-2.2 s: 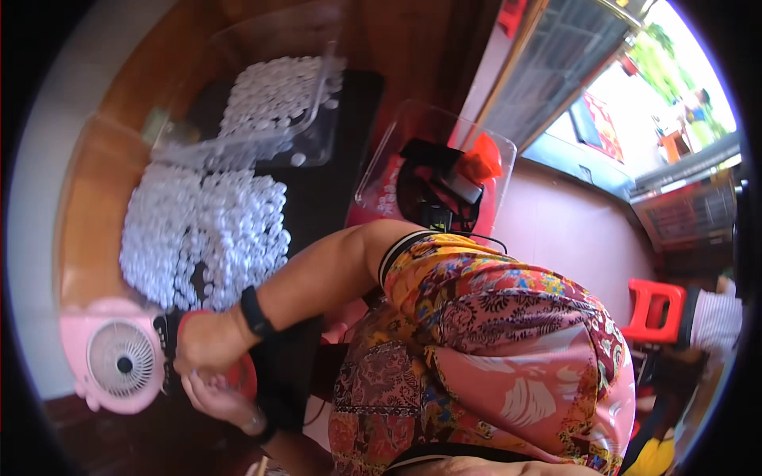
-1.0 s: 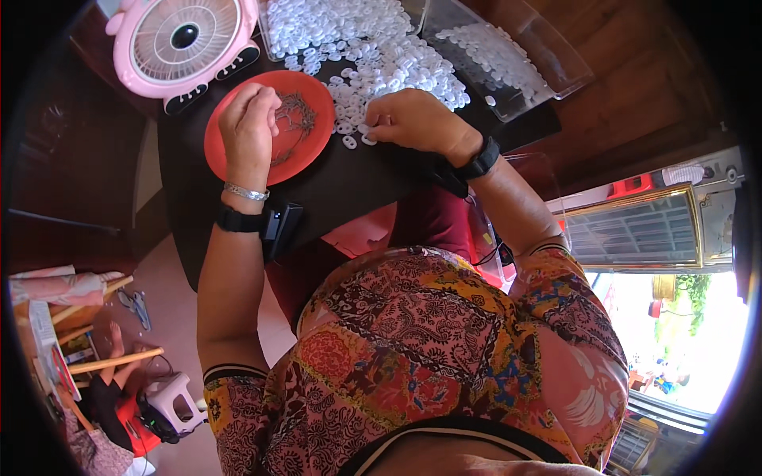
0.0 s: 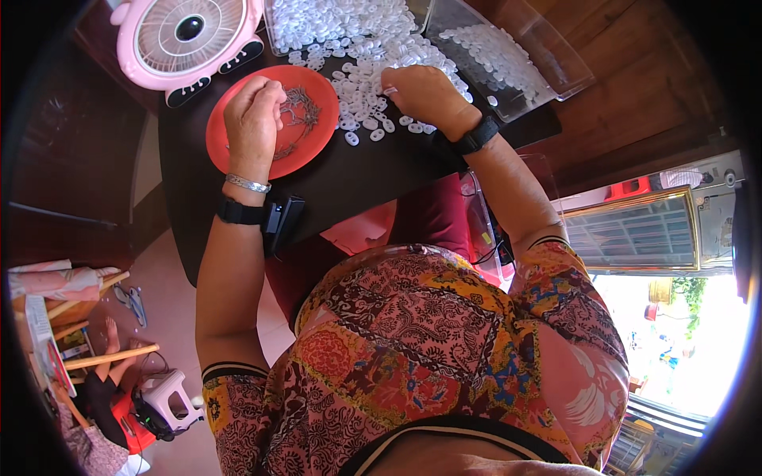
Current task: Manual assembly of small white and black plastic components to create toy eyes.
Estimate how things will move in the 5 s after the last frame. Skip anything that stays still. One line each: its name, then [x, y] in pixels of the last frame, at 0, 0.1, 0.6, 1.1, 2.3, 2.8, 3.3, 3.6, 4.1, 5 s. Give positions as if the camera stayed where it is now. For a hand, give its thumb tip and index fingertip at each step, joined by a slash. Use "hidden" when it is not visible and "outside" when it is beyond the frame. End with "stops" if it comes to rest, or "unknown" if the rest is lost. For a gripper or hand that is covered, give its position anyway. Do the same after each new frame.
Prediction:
white plastic inner piece: [389, 90] [389, 84] [296, 89] hidden [275, 89] [254, 86] [256, 84] [254, 82] [260, 84] [270, 84]
left hand: [274, 81]/[283, 95] [276, 81]/[285, 97] [277, 82]/[291, 99] [262, 89]/[273, 99] [267, 82]/[282, 92] [249, 85]/[259, 94] [254, 83]/[261, 94] [252, 81]/[261, 91] [257, 84]/[268, 93] [268, 84]/[277, 96]
right hand: [391, 91]/[392, 84] [394, 86]/[391, 78] [305, 83]/[296, 76] [280, 95]/[279, 92] [283, 84]/[290, 83] [295, 120]/[290, 114] [293, 115]/[287, 105] [291, 96]/[289, 90] [284, 86]/[280, 90] [280, 68]/[278, 82]

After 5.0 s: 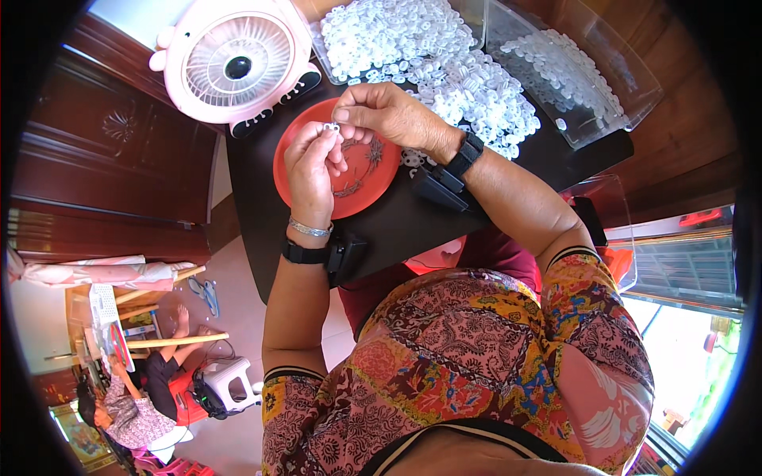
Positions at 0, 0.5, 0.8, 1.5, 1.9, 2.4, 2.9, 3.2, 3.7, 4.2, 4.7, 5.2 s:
white oval two-hole plastic shell: hidden hidden hidden hidden hidden hidden [360, 107] [341, 129] [340, 140] [340, 119] [339, 120] [336, 128]
right hand: [338, 112]/[339, 124] [338, 117]/[339, 127] [337, 123]/[339, 130] [396, 72]/[395, 73] [411, 90]/[409, 89] [394, 97]/[393, 95] [361, 106]/[357, 104] [343, 123]/[338, 126] [344, 134]/[339, 135] [347, 119]/[338, 114] [346, 120]/[337, 115] [344, 127]/[337, 123]

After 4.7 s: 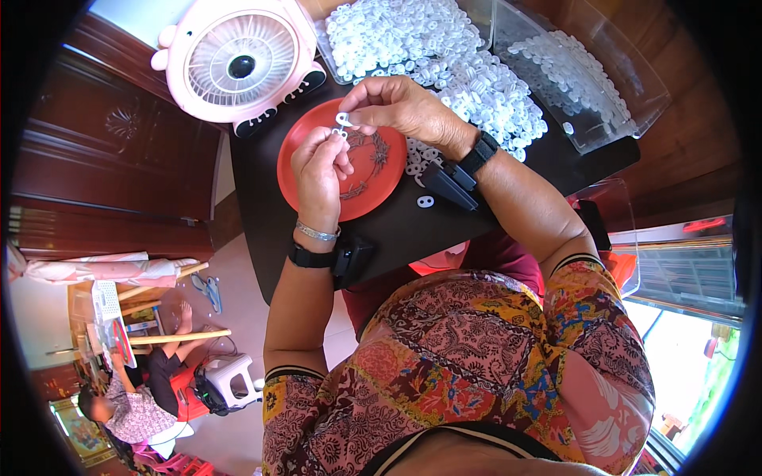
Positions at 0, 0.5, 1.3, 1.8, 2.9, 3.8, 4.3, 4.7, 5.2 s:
white plastic inner piece: [339, 133] [340, 135] [340, 138] [344, 139] [339, 143] [460, 48] hidden hidden hidden
white oval two-hole plastic shell: [344, 119] [340, 127] [342, 135] [345, 138] [340, 142] [460, 48] hidden hidden hidden
left hand: [334, 134]/[344, 146] [337, 135]/[347, 147] [329, 133]/[346, 136] [333, 133]/[349, 138] [324, 138]/[342, 145] [323, 130]/[341, 142] [331, 127]/[348, 140] [346, 128]/[360, 140] [328, 123]/[348, 130]
right hand: [351, 119]/[342, 114] [349, 126]/[341, 122] [351, 151]/[343, 131] [346, 155]/[337, 131] [345, 152]/[337, 139] [446, 52]/[442, 45] [452, 147]/[456, 139] [435, 126]/[437, 120] [336, 120]/[333, 116]

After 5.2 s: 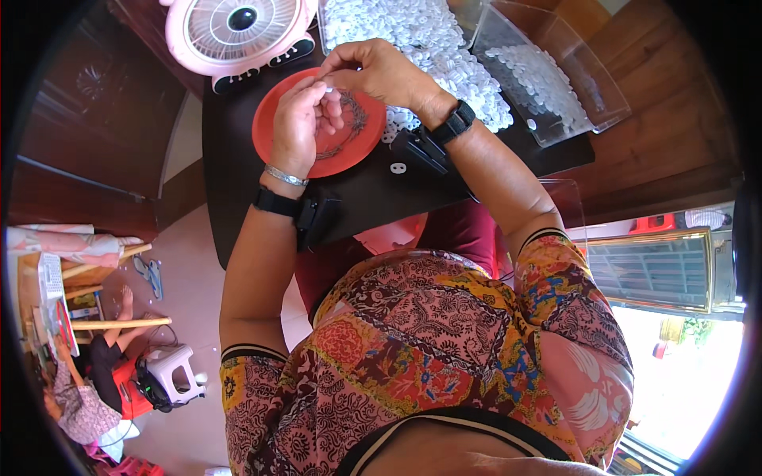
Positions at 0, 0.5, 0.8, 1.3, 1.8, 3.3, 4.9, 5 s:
white plastic inner piece: [329, 88] [293, 86] [288, 87] [277, 84] [329, 99] stops
small metal spring: hidden hidden hidden hidden [347, 91] [330, 96] stops
left hand: [318, 83]/[334, 93] [289, 85]/[298, 96] [286, 88]/[294, 99] [277, 87]/[287, 95] [325, 101]/[336, 112] [323, 104]/[333, 116] [324, 99]/[337, 109] [326, 101]/[339, 112]
right hand: [326, 81]/[323, 78] [329, 140]/[326, 135] [328, 149]/[328, 149] [330, 133]/[323, 127] [354, 88]/[351, 93] [383, 76]/[385, 74] [351, 94]/[350, 91] [350, 100]/[348, 96]

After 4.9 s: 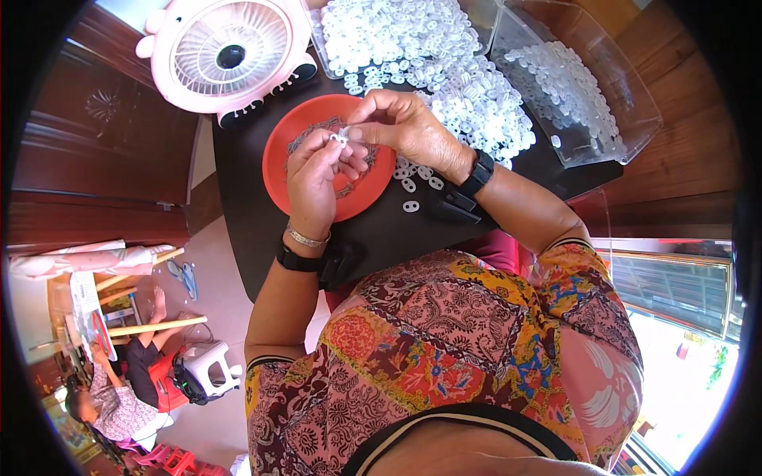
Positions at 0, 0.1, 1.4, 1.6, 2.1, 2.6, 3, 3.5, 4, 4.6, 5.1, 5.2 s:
right hand: [356, 130]/[354, 127] [355, 137]/[352, 132] [359, 125]/[353, 121] [359, 125]/[352, 121] [358, 126]/[352, 123] [359, 127]/[353, 124] [359, 127]/[352, 123] [359, 129]/[352, 124] [356, 137]/[349, 132] [354, 153]/[348, 131] [353, 163]/[341, 136] [353, 163]/[341, 137]

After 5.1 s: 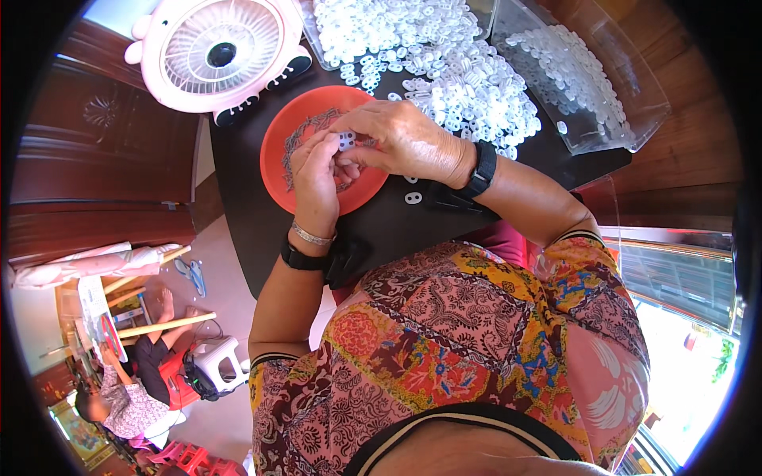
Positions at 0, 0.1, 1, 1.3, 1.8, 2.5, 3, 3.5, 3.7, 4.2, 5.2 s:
white plastic inner piece: [345, 142] [346, 140] [345, 136] [343, 135] outside hidden hidden hidden hidden hidden hidden
white oval two-hole plastic shell: [346, 140] [348, 139] [346, 135] [344, 134] outside hidden hidden hidden hidden hidden hidden
small white plastic piece: hidden hidden hidden hidden hidden [435, 115] [434, 104] [442, 101] [434, 91] hidden hidden
left hand: [332, 135]/[354, 139] [329, 135]/[352, 138] [328, 133]/[346, 140] [326, 133]/[342, 141] [319, 133]/[335, 144] stops
right hand: [351, 157]/[338, 129] [351, 157]/[338, 130] [346, 150]/[340, 126] [350, 149]/[346, 124] outside [432, 126]/[429, 113] [440, 108]/[439, 101] [441, 108]/[441, 103] [427, 97]/[428, 95] [410, 135]/[403, 122] [402, 125]/[392, 120]

